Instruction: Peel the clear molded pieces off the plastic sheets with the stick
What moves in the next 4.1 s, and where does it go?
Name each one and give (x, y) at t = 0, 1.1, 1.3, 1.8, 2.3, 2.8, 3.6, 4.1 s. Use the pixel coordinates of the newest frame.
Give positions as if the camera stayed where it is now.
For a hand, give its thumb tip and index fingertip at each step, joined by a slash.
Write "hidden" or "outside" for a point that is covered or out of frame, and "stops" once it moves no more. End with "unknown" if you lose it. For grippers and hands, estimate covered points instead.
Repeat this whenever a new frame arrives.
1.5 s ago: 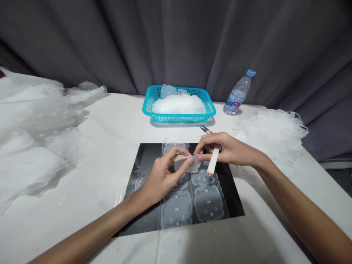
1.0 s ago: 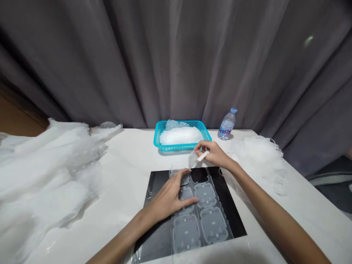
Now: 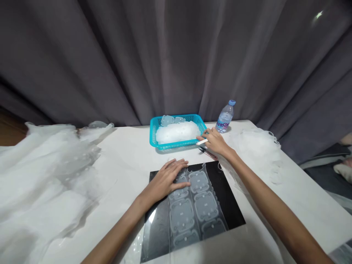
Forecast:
white flat stick: (202, 142) (227, 201) (226, 202) (233, 200) (228, 204) (233, 200) (227, 204) (225, 194)
left hand: (190, 186)/(191, 166) (203, 200)/(205, 178) (203, 199)/(205, 182) (203, 200)/(203, 185) (204, 199)/(202, 181) (204, 199)/(202, 181) (207, 197)/(201, 182) (206, 195)/(197, 167)
right hand: (199, 137)/(199, 140) (207, 196)/(207, 198) (207, 196)/(206, 199) (213, 195)/(211, 197) (209, 198)/(207, 198) (213, 195)/(211, 197) (208, 193)/(203, 193) (207, 177)/(205, 176)

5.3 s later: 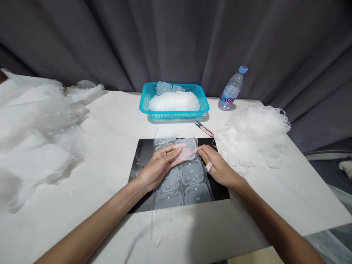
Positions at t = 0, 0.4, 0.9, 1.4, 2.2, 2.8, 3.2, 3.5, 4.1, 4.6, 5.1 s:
white flat stick: (209, 166) (208, 162) (210, 159) (204, 160) (209, 154) (209, 148) (188, 148) (181, 147) (202, 150) (203, 153) (203, 143)
clear molded plastic piece: (186, 149) (186, 150) (184, 151) (186, 157) (185, 158) (188, 166) (189, 171) (191, 171) (188, 171) (185, 170) (191, 173)
clear plastic sheet of molded pieces: (180, 178) (180, 178) (180, 178) (180, 178) (187, 181) (188, 182) (189, 183) (191, 184) (190, 180) (190, 181) (189, 176)
left hand: (184, 150)/(188, 147) (184, 151)/(189, 148) (187, 156)/(188, 151) (192, 161)/(190, 158) (186, 152)/(192, 157) (191, 159)/(189, 170) (192, 164)/(188, 174) (194, 166)/(188, 175) (192, 167)/(190, 173) (190, 166)/(189, 167) (188, 172)/(188, 172)
right hand: (198, 153)/(194, 158) (197, 157)/(195, 160) (197, 158)/(194, 161) (198, 158)/(198, 159) (198, 156)/(197, 154) (197, 147)/(198, 148) (184, 158)/(188, 157) (189, 152)/(188, 152) (192, 157)/(192, 159) (193, 161)/(194, 163) (200, 144)/(198, 145)

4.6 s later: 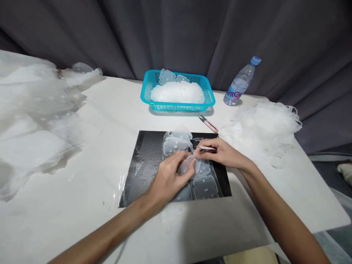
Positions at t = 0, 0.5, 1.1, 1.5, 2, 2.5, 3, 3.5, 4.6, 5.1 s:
white flat stick: (207, 148) (206, 138) (211, 151) (210, 163) (210, 166) (202, 165) (200, 162) (200, 169) (201, 163) (208, 162)
clear molded plastic piece: (188, 165) (194, 169) (187, 158) (186, 157) (186, 156) (182, 158) (188, 154) (190, 164) (192, 164) (189, 159)
left hand: (192, 161)/(191, 163) (190, 167)/(191, 168) (184, 151)/(180, 155) (186, 159)/(185, 158) (183, 158)/(185, 157) (181, 156)/(178, 143) (178, 164)/(174, 139) (178, 137)/(171, 137) (165, 126)/(167, 123) (190, 157)/(188, 153)
right hand: (196, 156)/(196, 159) (204, 139)/(201, 140) (198, 153)/(197, 153) (196, 154)/(195, 154) (195, 154)/(193, 154) (192, 152)/(190, 152) (198, 149)/(192, 147) (201, 157)/(199, 160) (197, 153)/(196, 155) (196, 152)/(192, 147)

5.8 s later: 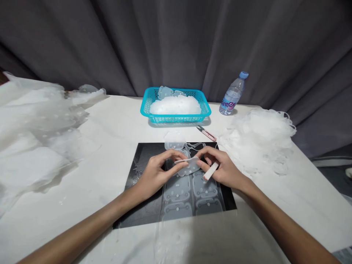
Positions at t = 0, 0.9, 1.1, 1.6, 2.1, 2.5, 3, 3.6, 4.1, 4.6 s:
white flat stick: (211, 172) (210, 162) (211, 159) (210, 158) (208, 166) (212, 161) (206, 102) (200, 185) (198, 192) (204, 194)
left hand: (187, 165)/(187, 162) (185, 157)/(182, 155) (184, 154)/(185, 155) (184, 154)/(185, 160) (184, 155)/(187, 160) (185, 159)/(186, 162) (177, 182)/(179, 163) (177, 185)/(176, 168) (177, 184)/(178, 166) (178, 188)/(179, 166)
right hand: (197, 163)/(196, 161) (195, 165)/(198, 162) (197, 161)/(197, 159) (196, 162)/(196, 158) (194, 168)/(194, 157) (196, 161)/(193, 157) (204, 99)/(201, 104) (179, 178)/(177, 177) (179, 180)/(175, 181) (183, 180)/(178, 183)

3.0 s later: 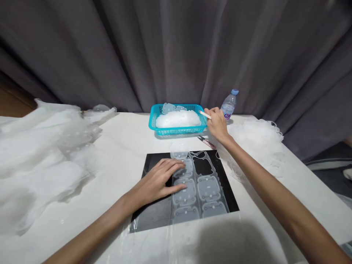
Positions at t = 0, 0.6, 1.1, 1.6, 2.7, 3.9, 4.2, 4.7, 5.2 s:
white flat stick: (206, 115) (206, 187) (205, 194) (210, 195) (208, 195) (216, 172) (210, 195) (217, 190) (204, 183)
clear molded plastic piece: (183, 169) (183, 169) (183, 169) (183, 169) (183, 169) (188, 159) (181, 169) stops
left hand: (185, 187)/(186, 170) (185, 190)/(183, 175) (185, 189)/(185, 173) (186, 192)/(186, 173) (186, 192)/(185, 172) (181, 179)/(172, 187) (177, 167)/(178, 180) (180, 171)/(185, 170) (182, 172)/(187, 171)
right hand: (205, 113)/(202, 117) (187, 183)/(185, 182) (187, 184)/(183, 185) (191, 184)/(186, 187) (190, 185)/(185, 186) (199, 158)/(195, 158) (191, 182)/(182, 174) (204, 166)/(196, 164) (193, 172)/(193, 175)

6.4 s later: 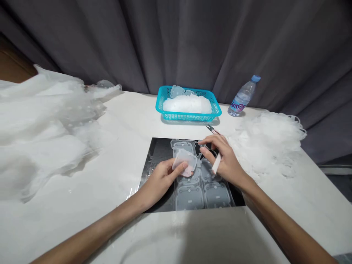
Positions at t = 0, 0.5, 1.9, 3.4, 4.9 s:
white flat stick: (217, 164) (189, 154) (187, 153) (196, 159) (209, 148)
clear molded plastic piece: (185, 163) (186, 171) (188, 175) (181, 169) (181, 172)
left hand: (190, 163)/(190, 171) (184, 162)/(191, 160) (187, 175)/(185, 183) (185, 168)/(184, 172) (186, 166)/(186, 168)
right hand: (200, 149)/(198, 147) (184, 155)/(182, 160) (187, 155)/(186, 157) (194, 161)/(191, 163) (208, 141)/(210, 143)

